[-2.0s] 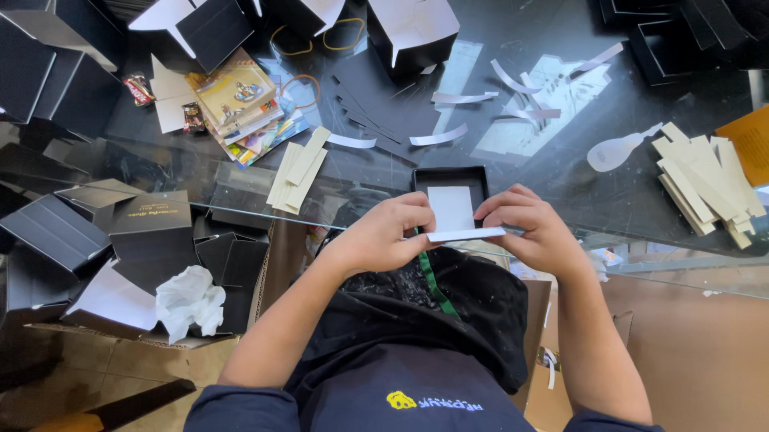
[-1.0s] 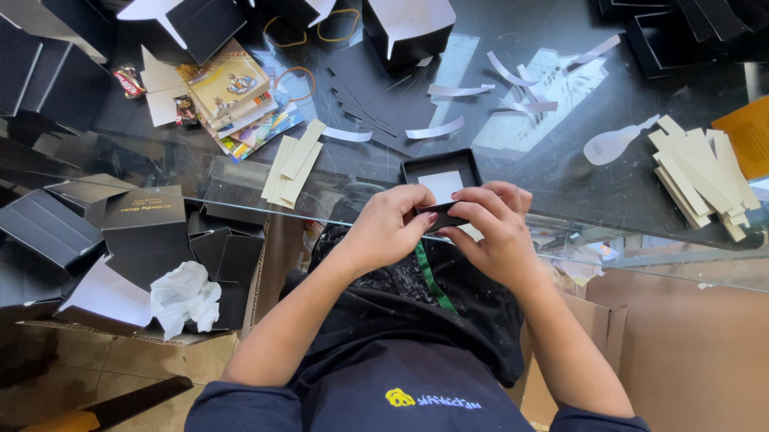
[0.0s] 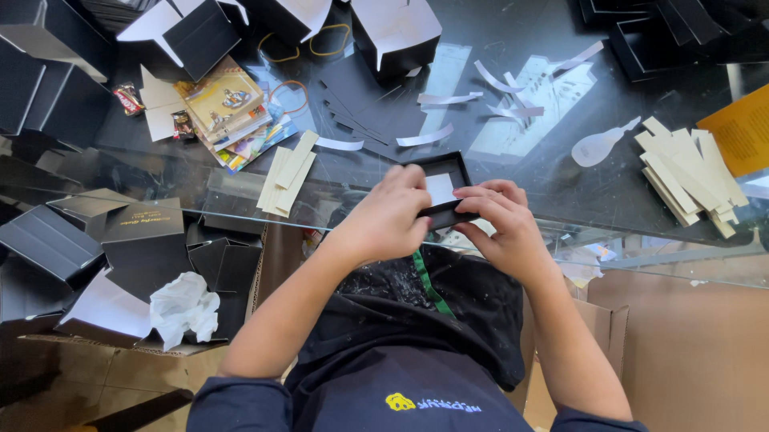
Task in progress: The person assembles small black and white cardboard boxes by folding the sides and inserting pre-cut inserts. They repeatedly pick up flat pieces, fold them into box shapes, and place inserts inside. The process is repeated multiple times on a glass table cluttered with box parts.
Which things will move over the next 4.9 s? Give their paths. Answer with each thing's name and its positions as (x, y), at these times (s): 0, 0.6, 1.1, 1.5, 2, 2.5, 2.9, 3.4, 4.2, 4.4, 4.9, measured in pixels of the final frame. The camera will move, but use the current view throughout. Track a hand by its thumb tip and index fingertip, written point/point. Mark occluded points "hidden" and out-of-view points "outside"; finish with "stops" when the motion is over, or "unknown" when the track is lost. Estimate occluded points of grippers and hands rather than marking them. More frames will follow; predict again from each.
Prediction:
shallow black cardboard tray: (437, 190) (439, 186) (435, 189) (449, 199) (455, 207) (449, 205) (448, 205) (449, 205) (449, 207) (449, 206) (443, 211)
translucent plastic glue bottle: (596, 148) (596, 148) (596, 148) (596, 148) (601, 147) (486, 199) (485, 194) (499, 215) (598, 161) stops
left hand: (428, 222)/(419, 221) (441, 210)/(442, 187) (414, 233)/(421, 225) (445, 250)/(431, 226) (448, 266)/(423, 222) (451, 262)/(421, 219) (450, 260)/(420, 221) (450, 261)/(420, 221) (448, 262)/(419, 221) (447, 262)/(420, 222) (441, 263)/(419, 217)
right hand: (453, 221)/(456, 211) (457, 219)/(461, 208) (461, 221)/(469, 216) (441, 240)/(454, 240) (588, 147)/(595, 148) (494, 204)/(488, 185) (508, 200)/(496, 185) (521, 225)/(511, 211) (591, 161)/(645, 146) (471, 144)/(477, 136) (354, 93)/(390, 78)

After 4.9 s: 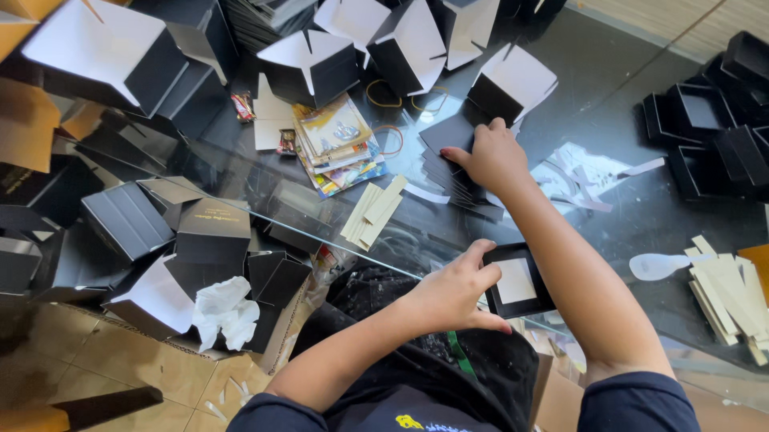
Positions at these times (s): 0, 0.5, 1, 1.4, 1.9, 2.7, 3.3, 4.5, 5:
shallow black cardboard tray: (518, 280) (521, 279) (503, 288) (504, 287) (520, 275) (520, 291) (518, 285) (527, 288) (533, 280)
black square insert card: (449, 136) (462, 144) (536, 273) (528, 274) (516, 276) (518, 293) (517, 289) (523, 293) (526, 291)
left hand: (508, 329)/(491, 278) (506, 328)/(491, 279) (503, 329)/(492, 282) (502, 325)/(492, 278) (509, 325)/(495, 273) (488, 276)/(510, 252) (491, 277)/(506, 250) (503, 303)/(504, 294) (510, 284)/(521, 252)
right hand: (447, 149)/(478, 143) (481, 143)/(496, 135) (565, 272)/(574, 256) (553, 271)/(565, 259) (539, 274)/(546, 272) (548, 297)/(546, 285) (534, 301)/(538, 280) (532, 305)/(539, 302) (528, 304)/(535, 300)

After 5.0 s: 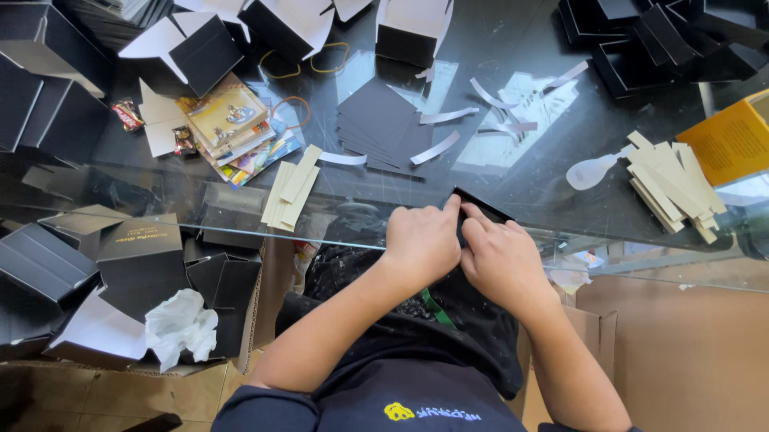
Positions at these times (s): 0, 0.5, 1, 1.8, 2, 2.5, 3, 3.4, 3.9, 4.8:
shallow black cardboard tray: (467, 222) (467, 225) (476, 214) (479, 221) (478, 222) (471, 227) (468, 218) (466, 245) (498, 58) hidden
black square insert card: (462, 235) (465, 232) (468, 229) (474, 223) (474, 222) (468, 229) (464, 219) (463, 245) (498, 59) hidden
black box with white interior and open flaps: (412, 26) (412, 26) (412, 26) (412, 26) (412, 26) (412, 26) (412, 26) (412, 26) (412, 26) (428, 193)
left hand: (445, 231)/(453, 197) (444, 231)/(458, 196) (458, 229)/(460, 215) (451, 214)/(452, 209) (442, 212)/(452, 205) (443, 220)/(448, 208) (441, 225)/(434, 221) (426, 223)/(441, 224) (432, 211)/(433, 197) (415, 211)/(394, 173)
right hand: (467, 246)/(472, 241) (482, 232)/(474, 209) (474, 216)/(467, 192) (469, 221)/(470, 195) (478, 229)/(497, 216) (471, 231)/(478, 208) (457, 242)/(488, 211) (490, 233)/(502, 198) (519, 56)/(526, 60) (472, 223)/(465, 227)

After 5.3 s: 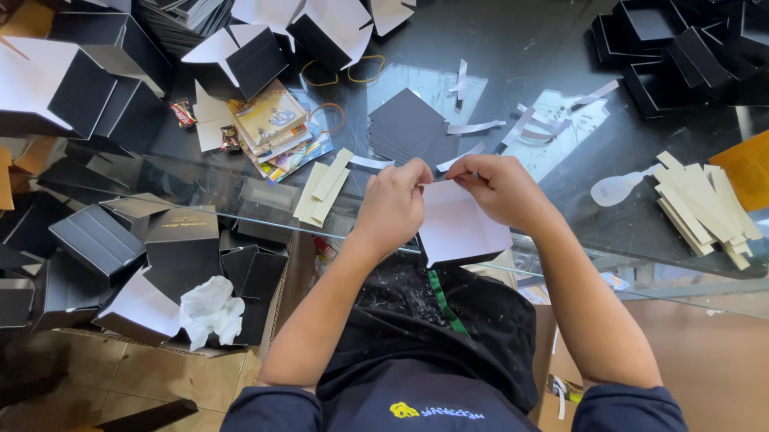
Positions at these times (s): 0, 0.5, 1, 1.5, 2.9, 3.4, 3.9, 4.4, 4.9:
black box with white interior and open flaps: (461, 222) (460, 230) (455, 239) (471, 237) (470, 237) (470, 247) (469, 251) (467, 253) (464, 259)
left hand: (415, 188)/(430, 186) (420, 198)/(423, 195) (444, 193)/(456, 176) (436, 199)/(445, 202) (446, 219)/(422, 209) (438, 204)/(460, 196) (436, 213)/(438, 216) (443, 206)/(461, 199) (448, 215)/(447, 214)
right hand: (462, 180)/(450, 178) (460, 195)/(459, 196) (470, 204)/(468, 211) (473, 191)/(465, 192) (505, 213)/(502, 204) (480, 198)/(467, 190) (482, 215)/(479, 212) (489, 203)/(470, 185) (478, 218)/(482, 221)

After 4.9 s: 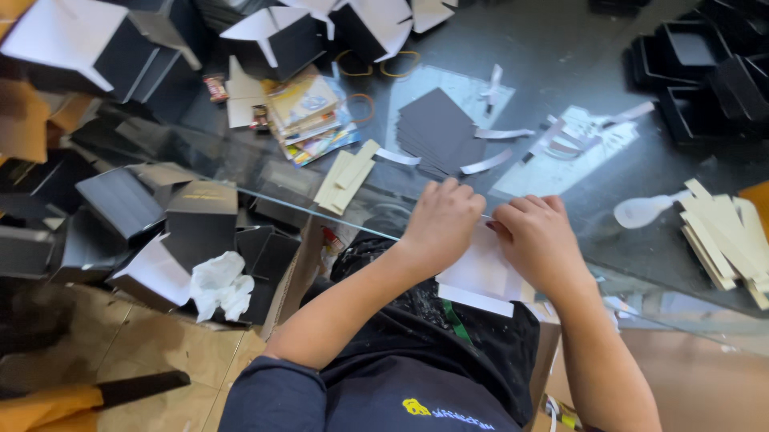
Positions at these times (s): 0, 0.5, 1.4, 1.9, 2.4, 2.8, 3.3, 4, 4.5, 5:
black box with white interior and open flaps: (483, 264) (503, 247) (503, 247) (503, 247) (503, 247) (503, 247) (520, 243) (488, 231) (479, 230) (481, 230)
white square cardboard insert: hidden hidden (297, 71) (435, 188) (445, 190) (532, 161) (549, 185) (536, 213) (481, 232) (479, 230)
white square cardboard insert: hidden hidden (303, 71) (433, 188) (445, 187) (348, 124) (302, 124) stops
left hand: (470, 218)/(469, 217) (307, 114)/(301, 110) (263, 85)/(278, 76) (401, 185)/(406, 187) (412, 203)/(411, 209) (313, 154)/(322, 164) (498, 303)/(493, 266) (450, 199)/(441, 171) (443, 218)/(445, 195) (443, 218)/(445, 195)
right hand: (500, 226)/(504, 228) (516, 213)/(520, 189) (520, 209)/(532, 172) (462, 182)/(447, 173) (462, 187)/(470, 192) (555, 170)/(559, 164) (574, 186)/(575, 179) (553, 203)/(552, 196) (500, 230)/(516, 213) (506, 228)/(515, 221)

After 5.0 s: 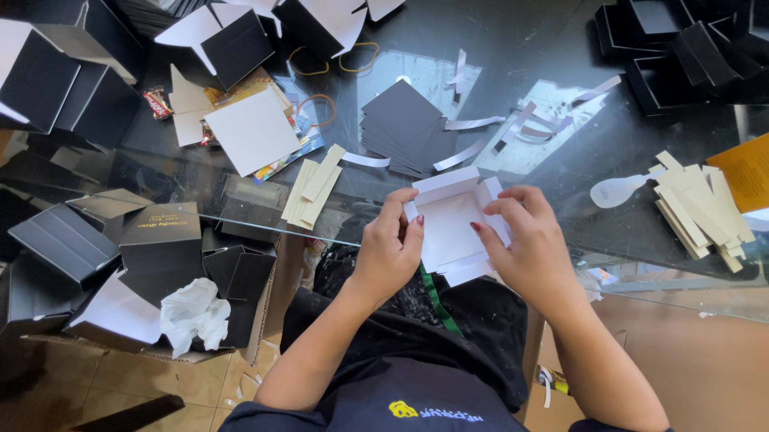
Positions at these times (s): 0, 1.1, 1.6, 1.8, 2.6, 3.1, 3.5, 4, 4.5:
black box with white interior and open flaps: (455, 227) (470, 232) (463, 221) (464, 219) (459, 208) (464, 217) (459, 217) (461, 215) (454, 215)
cream cardboard strip: hidden (723, 189) (455, 252) (460, 256) (467, 255) (472, 255) hidden hidden hidden
cream cardboard strip: hidden hidden hidden hidden (692, 217) (575, 212) (449, 184) stops
left hand: (415, 218)/(415, 194) (456, 291)/(449, 230) (431, 268)/(457, 228) (434, 268)/(449, 256) (414, 254)/(429, 256) (410, 263)/(436, 265) (428, 258)/(441, 257) (426, 263)/(435, 254) (446, 275)/(432, 247)
right hand: (481, 223)/(489, 214) (724, 210)/(735, 209) (482, 245)/(482, 254) (478, 249)/(488, 260) (687, 229)/(686, 219) (586, 223)/(585, 218) (475, 199)/(469, 197) (481, 182)/(472, 171) (457, 201)/(457, 149)

